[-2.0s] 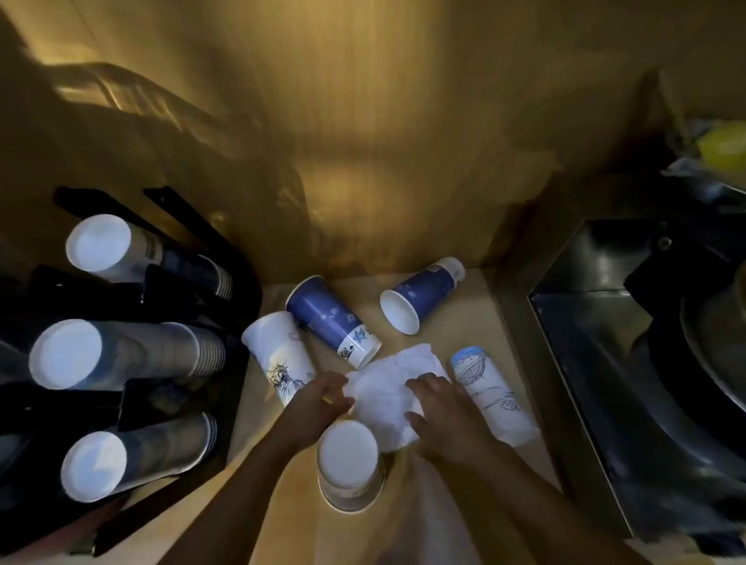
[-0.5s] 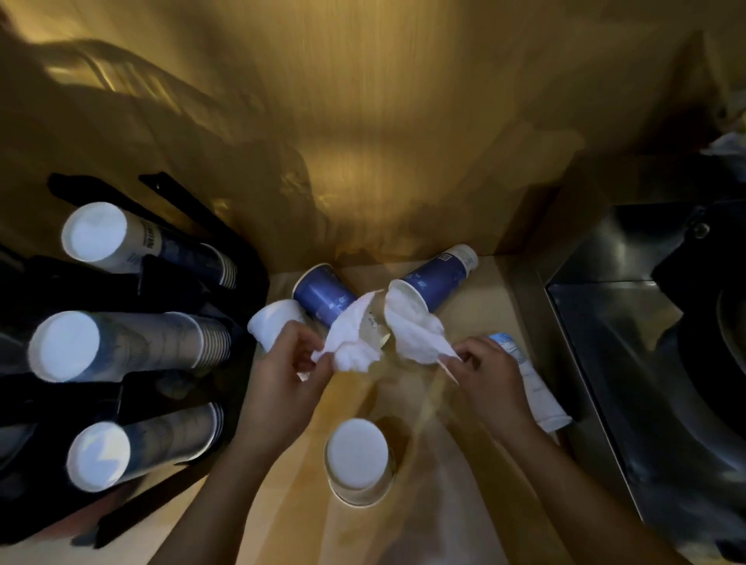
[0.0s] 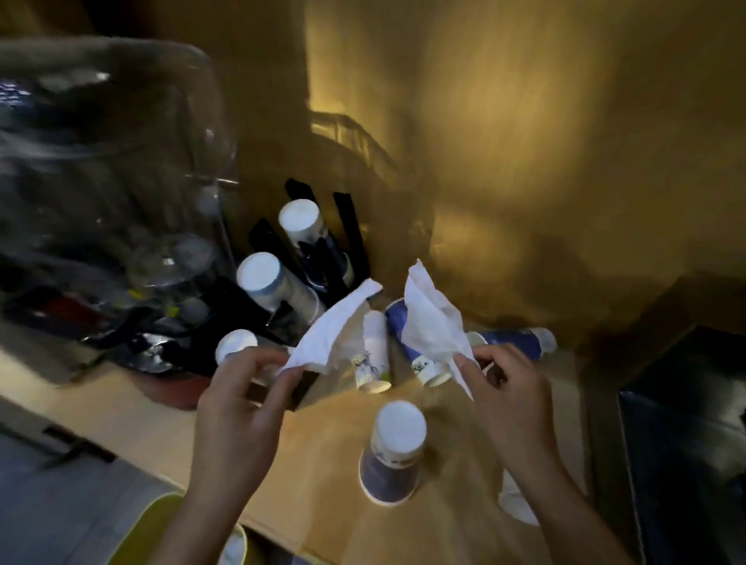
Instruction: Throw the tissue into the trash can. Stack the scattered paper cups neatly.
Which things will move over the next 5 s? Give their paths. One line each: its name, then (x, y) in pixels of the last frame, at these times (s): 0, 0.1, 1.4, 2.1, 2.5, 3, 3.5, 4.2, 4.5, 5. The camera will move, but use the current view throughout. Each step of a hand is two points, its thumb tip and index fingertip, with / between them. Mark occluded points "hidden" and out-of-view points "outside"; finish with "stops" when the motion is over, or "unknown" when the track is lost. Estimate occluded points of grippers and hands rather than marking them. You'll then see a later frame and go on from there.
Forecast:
white tissue: (330, 328) (291, 353) outside outside outside outside hidden hidden hidden hidden
white tissue: (434, 319) (403, 316) (221, 562) (216, 562) (216, 562) (216, 562) hidden hidden hidden hidden
left hand: (300, 366)/(296, 364) (251, 397)/(244, 392) outside (82, 558)/(77, 551) outside outside (228, 392)/(235, 386) (366, 345)/(368, 349) (371, 337)/(372, 324) (338, 388)/(376, 350)
right hand: (456, 357)/(461, 361) (423, 361)/(428, 367) outside (105, 544)/(122, 516) outside outside (238, 387)/(253, 357) (470, 375)/(473, 361) (502, 363)/(509, 366) (533, 414)/(556, 402)

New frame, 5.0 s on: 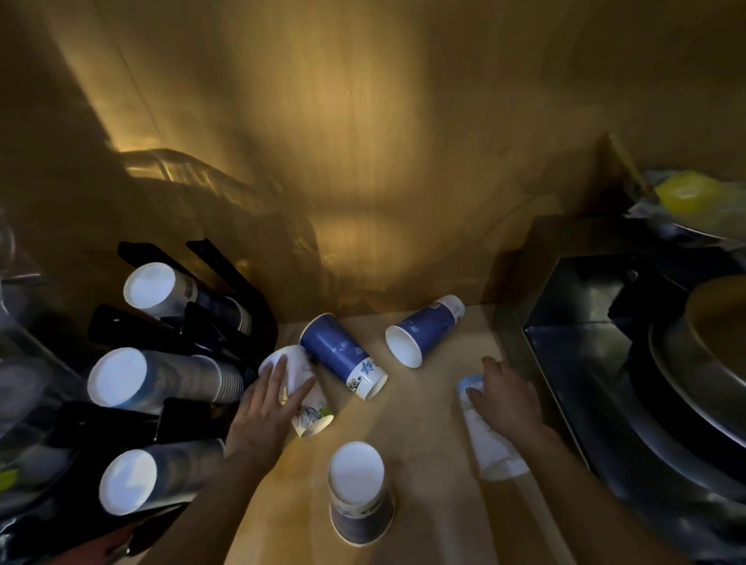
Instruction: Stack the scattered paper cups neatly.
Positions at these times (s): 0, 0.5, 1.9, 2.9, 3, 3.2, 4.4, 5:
white paper cup with green print: (300, 390) (298, 389) (348, 427) hidden hidden hidden hidden hidden
white paper cup with light blue band: (491, 437) (488, 426) (369, 369) (301, 410) (298, 402) (294, 393) (287, 395) (287, 395)
dark blue paper cup: (343, 355) (343, 355) (343, 355) (343, 355) (343, 355) (343, 355) (334, 350) (375, 344)
dark blue paper cup: (423, 330) (423, 330) (423, 330) (423, 330) (423, 330) (423, 330) (425, 333) (448, 323)
left hand: (278, 451)/(304, 391) (286, 463)/(319, 378) (375, 438)/(352, 392) (310, 403)/(287, 360) (305, 398)/(282, 355) (305, 393)/(280, 349) (362, 405)/(369, 373) (398, 357)/(369, 325)
right hand: (468, 383)/(482, 363) (462, 412)/(485, 383) (366, 390)/(397, 329) (310, 403)/(291, 376) (305, 398)/(284, 363) (309, 393)/(283, 356) (408, 316)/(446, 325) (427, 323)/(448, 328)

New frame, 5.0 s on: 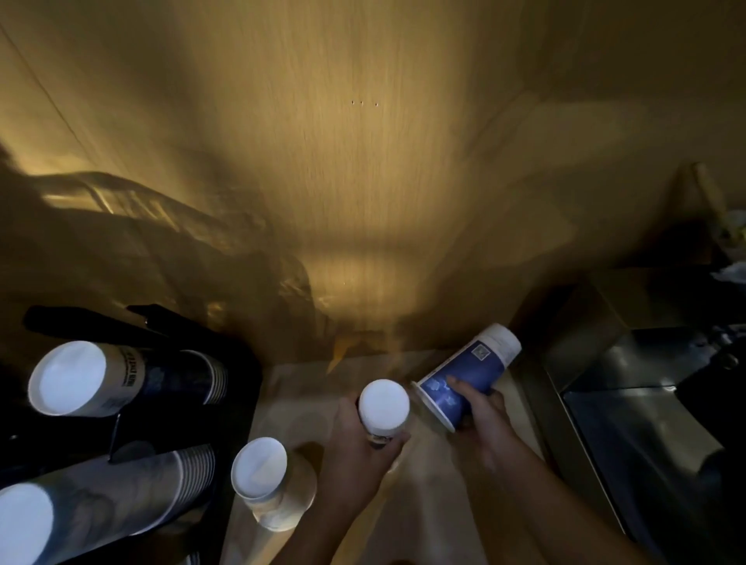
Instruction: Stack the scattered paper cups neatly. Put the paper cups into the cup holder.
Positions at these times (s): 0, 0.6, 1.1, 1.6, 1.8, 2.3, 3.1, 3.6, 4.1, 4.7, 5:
dark blue paper cup: (382, 419) (388, 465) hidden hidden hidden hidden hidden hidden hidden hidden hidden
dark blue paper cup: (466, 377) (402, 400) (399, 451) (406, 454) (414, 488) stops
dark blue floral paper cup, inner of nested pair: hidden hidden hidden hidden hidden hidden (362, 533) (379, 558) outside outside outside
left hand: (410, 436)/(374, 391) (404, 442)/(391, 407) (399, 415)/(393, 396) (380, 405)/(377, 395) (358, 454)/(360, 458) outside outside/(346, 521) outside/(353, 536) outside/(363, 553) outside/(367, 557) outside/(392, 562)
right hand: (444, 382)/(466, 381) (382, 443)/(411, 381) (390, 457)/(405, 397) (405, 455)/(420, 407) (420, 492)/(433, 463) outside outside/(387, 505) outside/(396, 540) (426, 544)/outside (482, 552)/(463, 480) (474, 556)/(431, 481)

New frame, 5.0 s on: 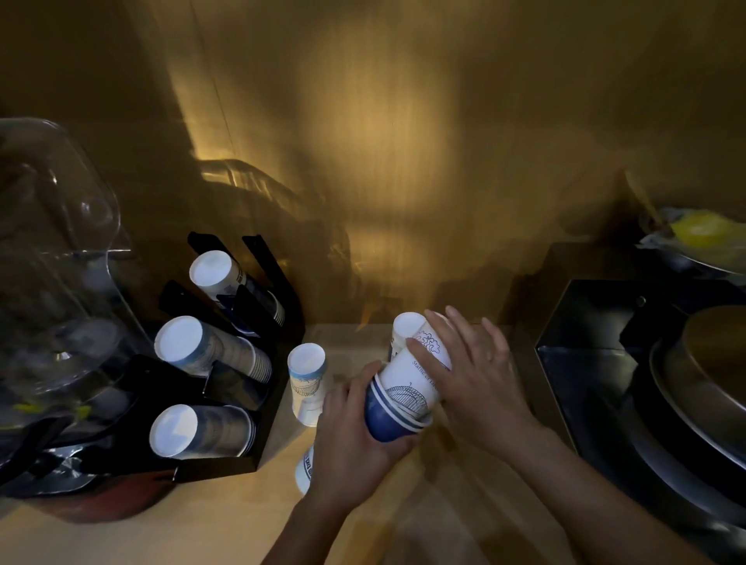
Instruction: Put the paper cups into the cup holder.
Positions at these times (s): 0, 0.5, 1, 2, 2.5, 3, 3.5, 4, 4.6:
dark blue paper cup, outer of nested pair: (378, 426) (302, 464) (267, 507) (343, 458) (329, 464) (314, 474) (322, 376) (241, 219) (200, 265)
white paper cup with light blue band: (416, 370) (383, 335) (304, 367) (285, 368) stops
dark blue floral paper cup, inner of nested pair: (400, 414) (303, 424) (268, 466) (345, 395) (353, 371) (319, 390) hidden hidden hidden
left hand: (424, 439)/(389, 366) (342, 454)/(279, 405) (299, 501)/(244, 446) (383, 426)/(331, 382) (366, 442)/(311, 393) (339, 406)/(308, 368) (268, 346)/(306, 349) (173, 263)/(212, 248) (170, 241)/(185, 242)
right hand: (445, 403)/(419, 343) (363, 368)/(395, 311) (295, 380)/(324, 330) (353, 388)/(359, 404) (377, 329)/(379, 350) (336, 389)/(322, 379) (337, 400)/(332, 325) (224, 300)/(247, 230) (194, 275)/(225, 217)

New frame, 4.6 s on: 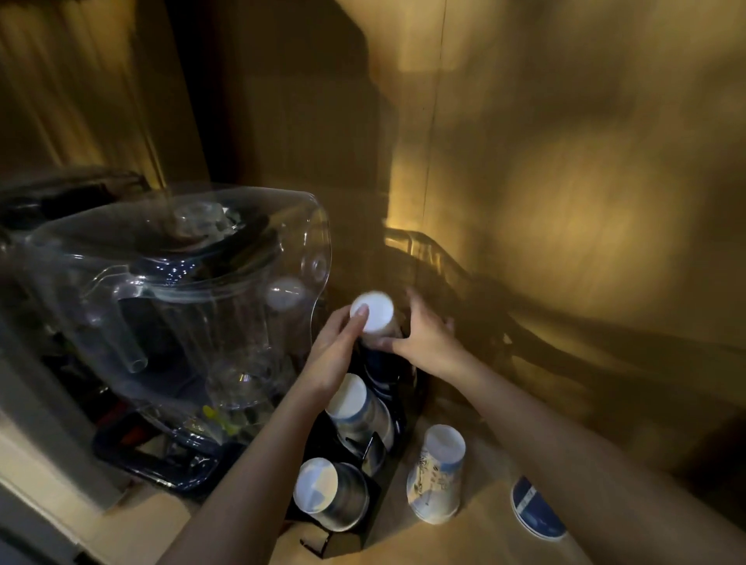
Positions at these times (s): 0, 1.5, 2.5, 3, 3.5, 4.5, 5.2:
dark blue paper cup: (540, 508) (540, 508) (540, 508) (540, 508) (540, 508) (572, 474) (563, 447)
dark blue paper cup, outer of nested pair: (378, 330) (384, 347) stops
white paper cup with light blue band: (437, 473) (437, 473) (385, 343) (344, 393) (349, 395) (350, 406) (350, 406)
left hand: (368, 307)/(370, 305) (460, 526)/(422, 464) (414, 397)/(364, 338) (356, 418)/(341, 365) (356, 416)/(346, 379) (579, 521)/(548, 451) (574, 496)/(532, 427)
right hand: (368, 337)/(401, 285) (427, 493)/(439, 432) (373, 366)/(402, 274) (347, 410)/(345, 382) (360, 407)/(351, 377) (550, 481)/(570, 428) (549, 448)/(566, 408)

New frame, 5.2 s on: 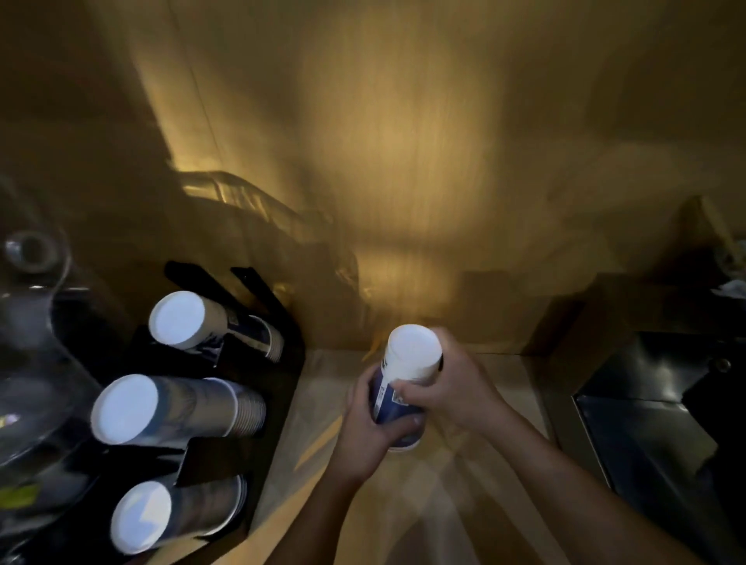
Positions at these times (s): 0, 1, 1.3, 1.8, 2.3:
dark blue paper cup: (404, 384) outside outside (61, 246) (116, 287)
left hand: (426, 422)/(389, 364) (154, 459)/(38, 355) (159, 309)/(73, 215) (183, 284)/(129, 213) (200, 327)/(155, 260)
right hand: (393, 388)/(411, 340) (24, 467)/(34, 299) (35, 284)/(83, 154) (93, 236)/(147, 163) (132, 305)/(126, 236)

